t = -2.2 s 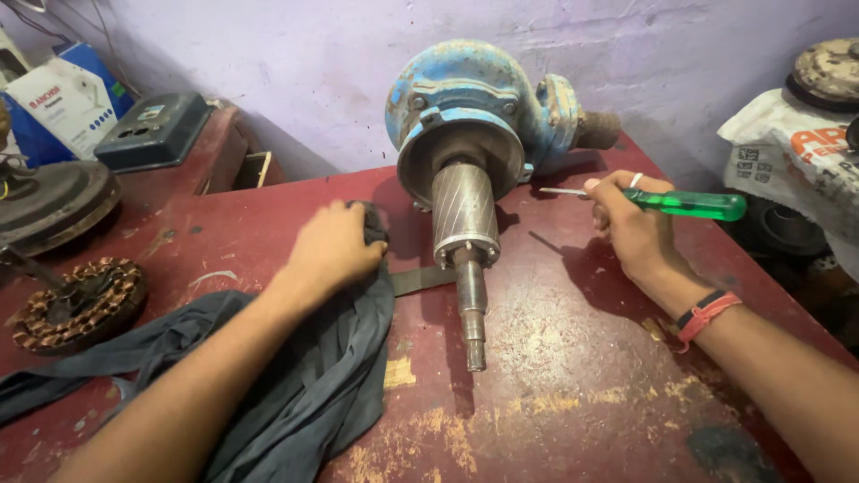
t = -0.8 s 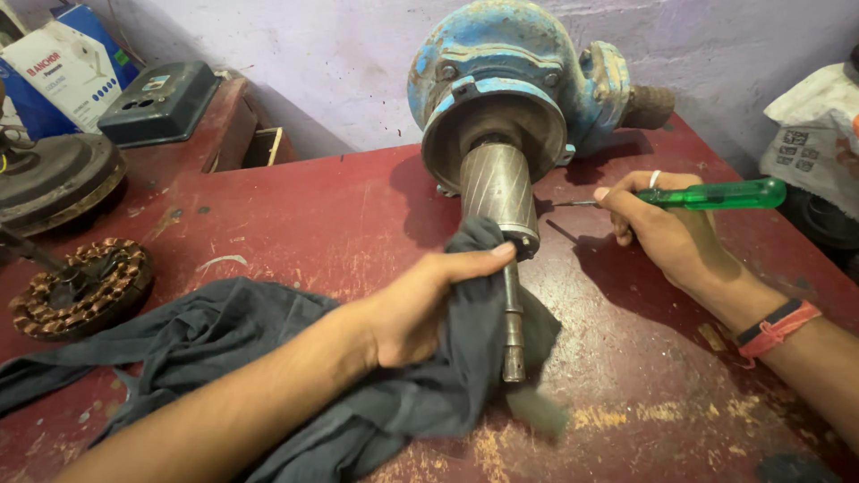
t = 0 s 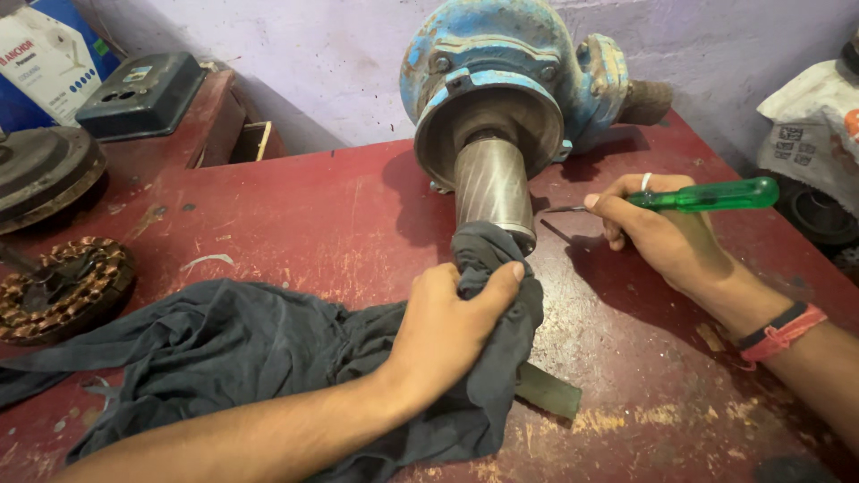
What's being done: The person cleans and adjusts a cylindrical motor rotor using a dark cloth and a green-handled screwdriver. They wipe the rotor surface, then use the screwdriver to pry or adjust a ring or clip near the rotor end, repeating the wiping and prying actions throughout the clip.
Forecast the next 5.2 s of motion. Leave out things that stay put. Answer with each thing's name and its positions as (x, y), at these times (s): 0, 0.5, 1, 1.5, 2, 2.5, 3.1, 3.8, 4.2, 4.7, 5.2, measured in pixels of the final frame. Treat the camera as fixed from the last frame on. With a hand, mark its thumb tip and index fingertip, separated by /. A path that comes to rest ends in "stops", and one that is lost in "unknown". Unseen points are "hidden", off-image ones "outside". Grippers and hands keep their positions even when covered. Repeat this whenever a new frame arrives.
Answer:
dark grey cloth: (315, 360) (312, 359) (312, 368) (308, 369) (308, 372) (308, 365) (289, 369) (325, 363) (307, 360) (322, 354) (331, 354)
green-handled screwdriver: (667, 201) (659, 206) (668, 208) (629, 218) (592, 231) (568, 243) (603, 257) stops
left hand: (517, 270)/(487, 309) (536, 337)/(475, 243) (495, 266)/(516, 307) (491, 266)/(489, 301) (476, 273)/(476, 293) (484, 263)/(501, 300) (512, 323)/(501, 264) (513, 313)/(511, 288) (496, 283)/(491, 265) (466, 274)/(475, 255) (467, 279)/(472, 264)
right hand: (591, 199)/(595, 218) (586, 205)/(590, 221) (605, 205)/(589, 203) (622, 234)/(622, 217) (599, 249)/(620, 234) (578, 252)/(586, 228) (556, 257)/(554, 255) (580, 255)/(584, 232) (527, 280)/(547, 288) (491, 271)/(522, 308) (498, 269)/(478, 289)

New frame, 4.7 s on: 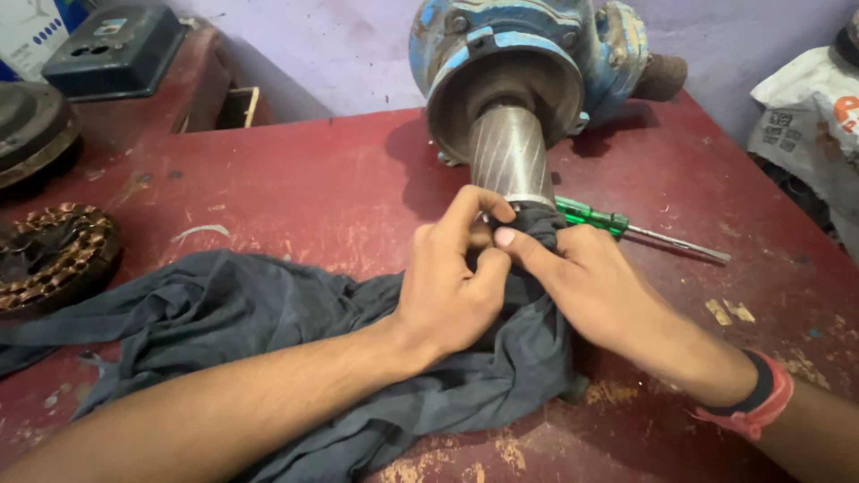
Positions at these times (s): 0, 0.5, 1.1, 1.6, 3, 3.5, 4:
dark grey cloth: (336, 322) (349, 320) (357, 322) (354, 322) (342, 316) (336, 315) (331, 316)
left hand: (491, 242)/(501, 221) (493, 246)/(500, 230) (496, 240)/(502, 241) (498, 232)/(501, 234) (470, 194)/(469, 185) stops
right hand: (510, 241)/(537, 280) (520, 238)/(498, 259) (513, 240)/(502, 265) (518, 238)/(498, 259) (485, 288)/(514, 301) (502, 238)/(482, 264) (491, 264)/(470, 275)

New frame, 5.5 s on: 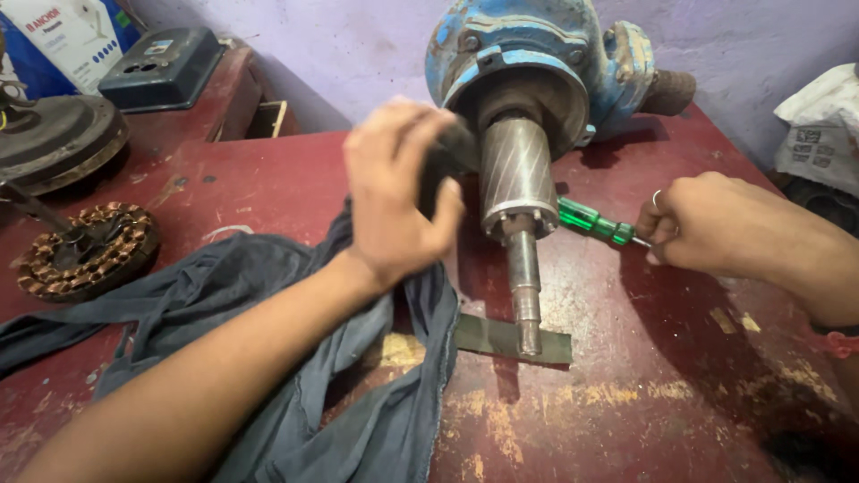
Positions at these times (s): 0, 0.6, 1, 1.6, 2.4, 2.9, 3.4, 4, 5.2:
dark grey cloth: (302, 335) (349, 297) stops
green-handled screwdriver: (628, 236) (715, 190) (649, 288) (605, 319) (583, 333) (580, 338) (583, 342) (576, 335) (589, 320)
left hand: (444, 190)/(435, 131) (559, 278)/(491, 301) (560, 291)/(543, 316) (536, 283)/(549, 295) (525, 281)/(542, 286) (529, 282)/(545, 282) (533, 282)/(544, 285) (529, 278)/(541, 285) (530, 263)/(545, 296)
right hand: (659, 256)/(653, 238) (669, 189)/(679, 184) (591, 272)/(596, 263) (560, 295)/(574, 282) (543, 309)/(560, 295) (538, 305)/(553, 289) (543, 301)/(559, 292) (530, 292)/(551, 288) (538, 288)/(565, 286)

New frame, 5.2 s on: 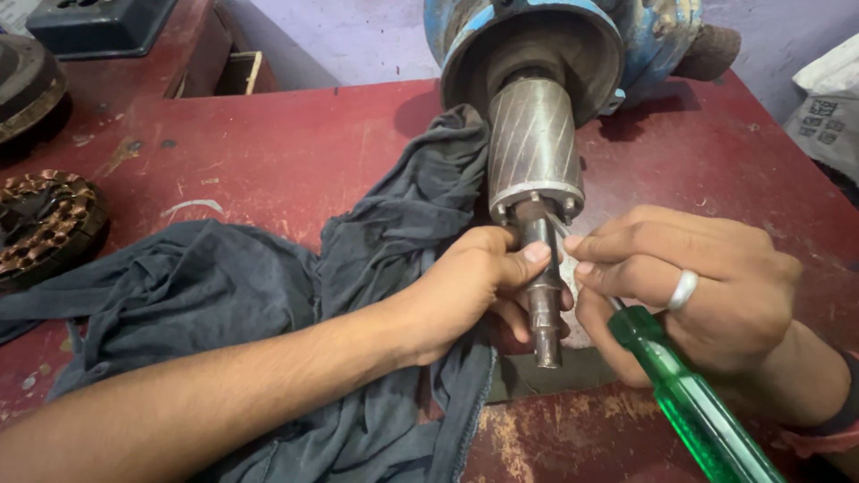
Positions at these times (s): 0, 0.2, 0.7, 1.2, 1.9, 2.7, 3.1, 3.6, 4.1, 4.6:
green-handled screwdriver: (643, 338) (643, 353) (639, 358) (638, 353) (641, 338) (630, 347) (632, 345) (635, 340) (638, 337) (644, 352)
left hand: (545, 244)/(559, 283) (546, 244)/(558, 279) (546, 248)/(559, 279) (548, 245)/(563, 270) (537, 236)/(562, 262) (543, 238)/(557, 251) (530, 236)/(560, 255) (542, 239)/(563, 260) (531, 224)/(566, 253) (531, 226)/(562, 256)
right hand: (561, 282)/(600, 283) (584, 284)/(610, 285) (563, 285)/(587, 283) (575, 288)/(600, 285) (559, 286)/(596, 288) (574, 290)/(601, 288) (565, 289)/(591, 283) (577, 286)/(604, 288) (564, 281)/(593, 285) (585, 289)/(609, 291)

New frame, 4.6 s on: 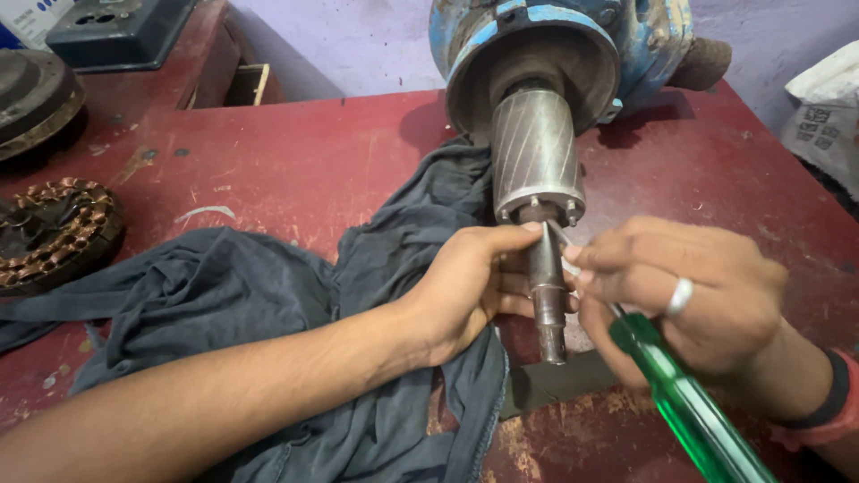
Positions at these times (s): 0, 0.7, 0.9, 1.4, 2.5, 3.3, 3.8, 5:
green-handled screwdriver: (642, 342) (642, 345) (645, 329) (643, 329) (638, 328) (718, 236) (731, 206) (738, 200)
left hand: (533, 227)/(563, 255) (534, 227)/(573, 258) (538, 228)/(571, 256) (528, 229)/(564, 251) (530, 236)/(562, 258) (575, 274)/(575, 285) (562, 281)/(572, 281) (569, 274)/(568, 282)
right hand: (585, 284)/(607, 285) (582, 279)/(605, 284) (587, 276)/(605, 278) (578, 275)/(595, 277) (573, 275)/(586, 278) (619, 228)/(632, 228) (623, 211)/(639, 218) (641, 197)/(660, 216)

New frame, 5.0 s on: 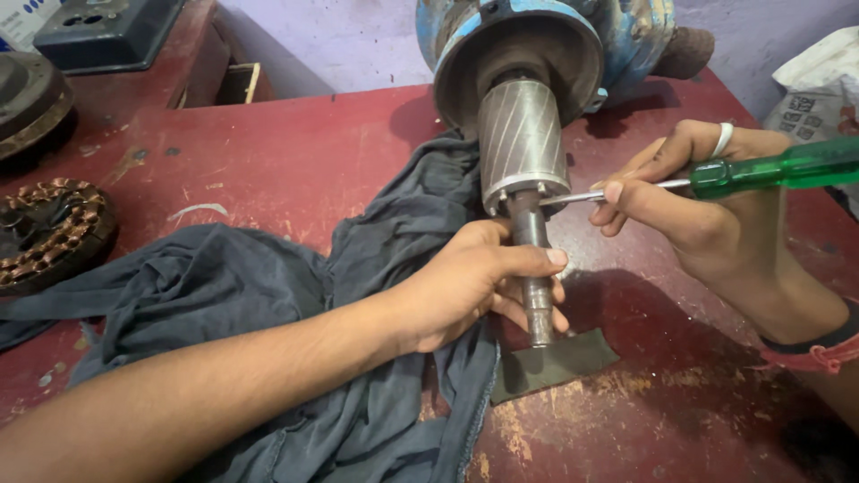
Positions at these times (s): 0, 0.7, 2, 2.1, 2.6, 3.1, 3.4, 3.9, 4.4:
green-handled screwdriver: (714, 178) (703, 204) (709, 195) (704, 195) (702, 204) (711, 203) (715, 203) (707, 202) (702, 204)
left hand: (555, 255)/(555, 265) (549, 245)/(551, 254) (528, 227)/(554, 245) (529, 224)/(553, 246) (534, 224)/(500, 250) (493, 244)/(546, 136) (512, 233)/(550, 142) (504, 221)/(561, 152) (510, 231)/(555, 129)
right hand: (623, 179)/(642, 197) (595, 195)/(610, 207) (611, 193)/(632, 207) (607, 191)/(627, 203) (595, 211)/(599, 199) (600, 209)/(608, 198) (588, 211)/(603, 204) stops

